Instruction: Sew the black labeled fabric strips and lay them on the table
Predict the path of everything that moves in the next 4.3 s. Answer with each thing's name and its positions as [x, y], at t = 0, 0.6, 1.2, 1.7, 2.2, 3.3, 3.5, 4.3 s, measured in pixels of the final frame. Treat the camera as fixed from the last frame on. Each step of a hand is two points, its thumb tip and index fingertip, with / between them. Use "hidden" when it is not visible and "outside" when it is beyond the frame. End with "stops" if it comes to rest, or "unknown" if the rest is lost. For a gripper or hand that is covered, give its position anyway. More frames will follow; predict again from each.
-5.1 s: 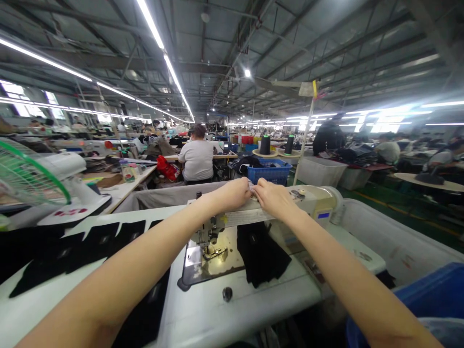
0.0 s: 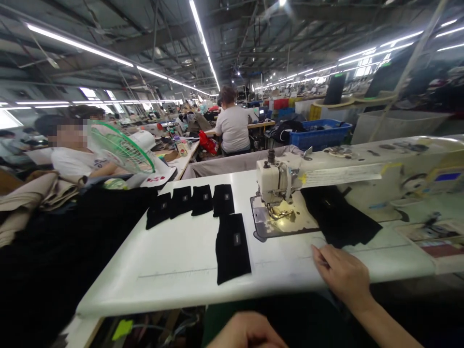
black labeled fabric strip: [233, 247] [233, 255] [284, 269] [279, 268] [277, 267] [279, 265] [280, 266] [286, 260]
left hand: [264, 304]/[266, 293] [244, 224]/[248, 224] [280, 235]/[284, 238] [280, 232]/[283, 236] [282, 234]/[282, 237] [280, 231]/[278, 235] [281, 232]/[279, 235] [285, 231]/[280, 229]
right hand: [315, 249]/[325, 266] [314, 249]/[322, 256] [295, 237]/[286, 228] [294, 233]/[286, 226] [291, 234]/[283, 227] [289, 228]/[289, 228] [287, 232]/[285, 237] [290, 225]/[289, 228]

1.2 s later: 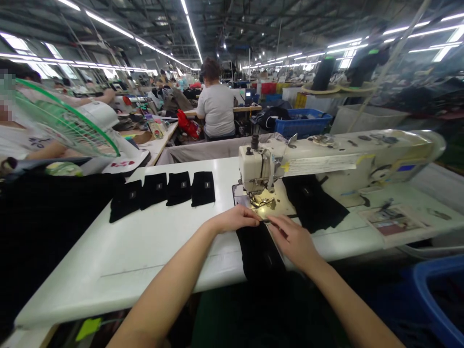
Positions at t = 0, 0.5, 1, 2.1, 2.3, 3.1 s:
right hand: [273, 227]/[265, 218] [272, 223]/[265, 216] [269, 224]/[262, 217] [268, 218]/[268, 218] [265, 222]/[264, 227] [269, 215]/[267, 218]

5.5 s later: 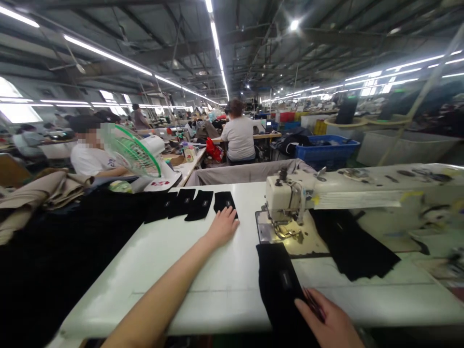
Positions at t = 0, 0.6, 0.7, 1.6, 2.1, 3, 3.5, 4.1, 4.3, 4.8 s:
thread snips: [314, 305] [318, 311] [326, 317] [332, 336] [324, 328] [311, 320] [311, 320] [310, 321] [308, 317] [311, 320]
black labeled fabric strip: [281, 288] [284, 294] [286, 295] [279, 288] [275, 276] [275, 270] [275, 270] [275, 270] [275, 268] [273, 246]
left hand: [237, 221]/[236, 211] [277, 260]/[277, 251] [276, 257]/[278, 251] [279, 239]/[277, 241] [275, 233]/[275, 233] [276, 233]/[278, 232] [275, 233]/[278, 232] [275, 233]/[278, 232] [275, 232]/[279, 231] [292, 288]/[293, 294]
right hand: [295, 298]/[292, 301] [301, 302]/[298, 303] [306, 314]/[304, 311] [304, 323]/[307, 339] [316, 317]/[296, 304] [317, 315]/[297, 300] [318, 319]/[296, 300] [318, 319]/[295, 298] [317, 315]/[296, 299] [317, 315]/[297, 302]

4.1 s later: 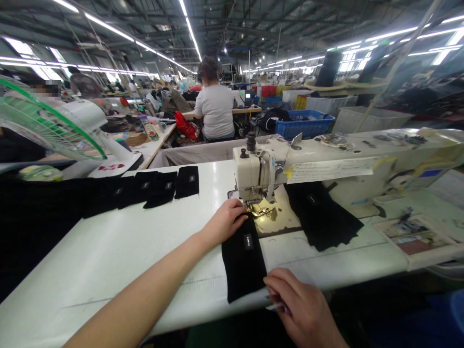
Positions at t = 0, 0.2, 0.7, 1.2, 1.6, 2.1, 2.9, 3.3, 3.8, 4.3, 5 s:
thread snips: [278, 304] [276, 301] [278, 306] [260, 229] [302, 297] [268, 230] [281, 310] [280, 314] [276, 307] [268, 286] [263, 261]
black labeled fabric strip: [244, 257] [244, 255] [243, 233] [244, 243] [244, 243] [244, 242] [242, 243] [245, 242] [244, 238] [241, 229] [239, 215]
left hand: [246, 216]/[250, 215] [246, 215]/[250, 214] [259, 277]/[261, 281] [258, 305]/[272, 287] [260, 306]/[270, 285] [259, 305]/[272, 286] [258, 306]/[269, 287] [254, 304]/[270, 286] [258, 302]/[267, 285] [258, 284]/[265, 272] [253, 260]/[259, 253]
right hand: [286, 300]/[263, 285] [284, 297]/[264, 285] [284, 299]/[265, 289] [267, 230]/[266, 232] [302, 289]/[293, 287] [268, 231]/[268, 232] [291, 297]/[268, 282] [288, 300]/[268, 281] [285, 292]/[263, 279] [278, 277]/[260, 266] [267, 255]/[257, 247]

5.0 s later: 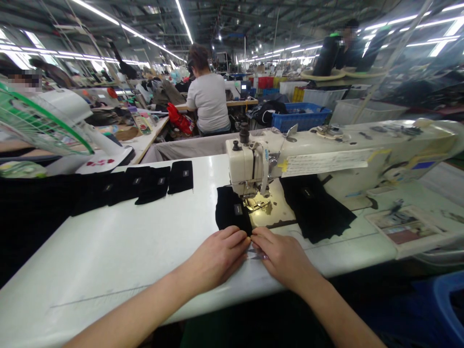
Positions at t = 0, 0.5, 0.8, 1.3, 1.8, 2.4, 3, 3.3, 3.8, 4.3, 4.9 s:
thread snips: [257, 254] [252, 237] [251, 237] [262, 248] [283, 237] [339, 229] [243, 312] [284, 250] [280, 312] [299, 300] [312, 261]
black labeled fabric strip: [232, 210] [229, 201] [227, 195] [223, 186] [222, 183] [218, 181] [204, 172] stops
black labeled fabric strip: [315, 207] [315, 207] [315, 207] [315, 207] [315, 207] [310, 210] [242, 259] [242, 267] [244, 269] [253, 265] [251, 262]
black labeled fabric strip: hidden hidden hidden hidden hidden hidden [281, 260] [292, 241] [298, 268] [298, 268] [318, 242]
left hand: [247, 255]/[253, 247] [245, 238]/[249, 232] [244, 229]/[246, 225] [241, 217]/[245, 213] [239, 213]/[244, 210] [233, 207]/[239, 202] [237, 234]/[241, 228] [235, 235]/[243, 224] [237, 218]/[237, 214] [241, 219]/[244, 216] [242, 218]/[238, 219]
right hand: [261, 248]/[251, 241] [256, 234]/[250, 229] [257, 234]/[251, 228] [266, 244]/[258, 240] [287, 233]/[277, 226] [326, 215]/[324, 207] [234, 302]/[236, 283] [281, 240]/[281, 233] [255, 315]/[267, 290] [277, 285]/[285, 295] [291, 256]/[293, 281]

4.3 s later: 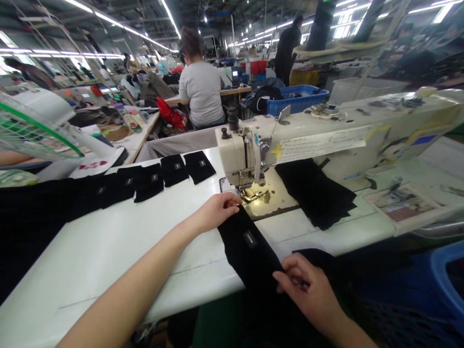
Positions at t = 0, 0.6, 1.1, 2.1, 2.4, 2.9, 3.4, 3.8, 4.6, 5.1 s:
thread snips: [299, 282] [310, 245] [288, 197] [279, 272] [278, 287] [272, 285] [272, 284] [269, 281] [269, 287] [261, 261]
black labeled fabric strip: [252, 253] [251, 251] [249, 248] [239, 247] [239, 248] [239, 242] [239, 241] [238, 240] [235, 223] [232, 212]
black labeled fabric strip: [319, 262] [326, 231] [332, 204] [324, 211] stops
left hand: [238, 210]/[241, 207] [239, 209]/[235, 211] [237, 210]/[239, 208] [239, 205]/[236, 205] [241, 205]/[237, 209] [239, 204]/[242, 203] [238, 204]/[242, 203] [238, 203]/[241, 202] [252, 280]/[262, 276] [248, 261]/[257, 251]
right hand: [276, 271]/[285, 279] [289, 242]/[293, 265] [272, 197]/[267, 193] [262, 269]/[261, 270] [278, 276]/[256, 272] [279, 274]/[260, 269] [276, 272]/[260, 269] [275, 270]/[260, 269] [283, 281]/[258, 261] [273, 259]/[255, 248]

